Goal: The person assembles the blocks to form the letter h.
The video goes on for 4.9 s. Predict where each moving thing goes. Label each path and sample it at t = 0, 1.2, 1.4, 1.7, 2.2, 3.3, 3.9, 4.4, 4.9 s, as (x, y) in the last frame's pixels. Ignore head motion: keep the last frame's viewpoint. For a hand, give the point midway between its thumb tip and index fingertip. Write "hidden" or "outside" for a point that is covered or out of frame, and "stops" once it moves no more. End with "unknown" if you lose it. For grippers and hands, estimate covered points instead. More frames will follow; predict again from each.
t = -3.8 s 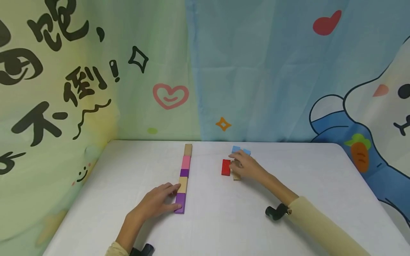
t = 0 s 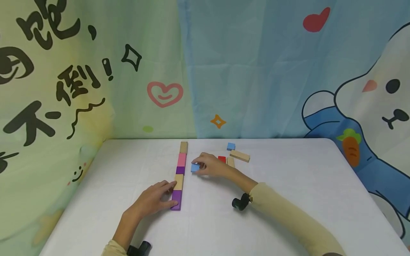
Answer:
right hand: (199, 168) (193, 170) (194, 169) (203, 165) (218, 160) (225, 162) (224, 163) (221, 163) (218, 161)

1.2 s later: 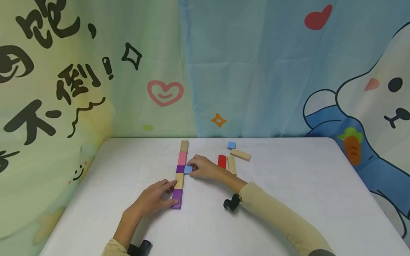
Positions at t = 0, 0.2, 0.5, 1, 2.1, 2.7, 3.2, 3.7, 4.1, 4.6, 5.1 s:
red rectangular block: (222, 161) (222, 161) (222, 161) (222, 161) (224, 162) (222, 162) (220, 163) (217, 159) (216, 162) (210, 162) (205, 168)
right hand: (194, 169) (194, 168) (203, 165) (219, 159) (226, 161) (224, 163) (221, 162) (219, 160) (218, 161) (212, 161) (209, 167)

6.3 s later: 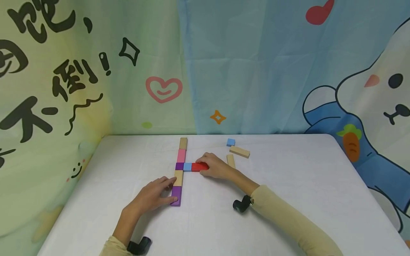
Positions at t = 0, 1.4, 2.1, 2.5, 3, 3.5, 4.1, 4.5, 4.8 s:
light blue square block: (231, 142) (231, 142) (231, 142) (231, 141) (216, 160) (213, 166) stops
right hand: (203, 166) (235, 141) (234, 142) (233, 141) (219, 160) (216, 167) (216, 166) (229, 157) (235, 162)

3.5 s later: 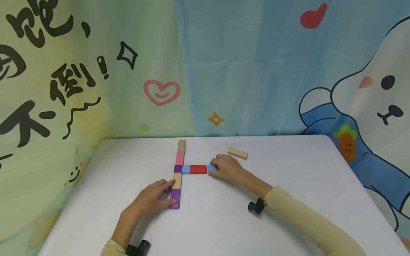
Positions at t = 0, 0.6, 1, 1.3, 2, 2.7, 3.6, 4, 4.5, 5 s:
long natural wood block: (230, 165) (230, 165) (230, 165) (230, 165) (229, 166) (223, 169) (220, 173) stops
right hand: (215, 168) (214, 167) (227, 159) (233, 163) (232, 165) (227, 169) (222, 172) (221, 172) (220, 169) (224, 166)

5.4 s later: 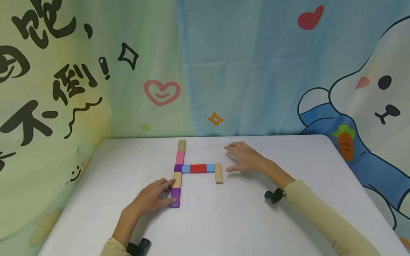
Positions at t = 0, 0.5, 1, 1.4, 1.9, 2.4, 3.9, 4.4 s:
long natural wood block: (237, 153) (237, 153) (237, 153) (235, 153) (236, 153) (237, 153) (236, 158) (232, 170)
right hand: (230, 158) (234, 154) (235, 154) (235, 155) (238, 153) (239, 151) (238, 156) (233, 170)

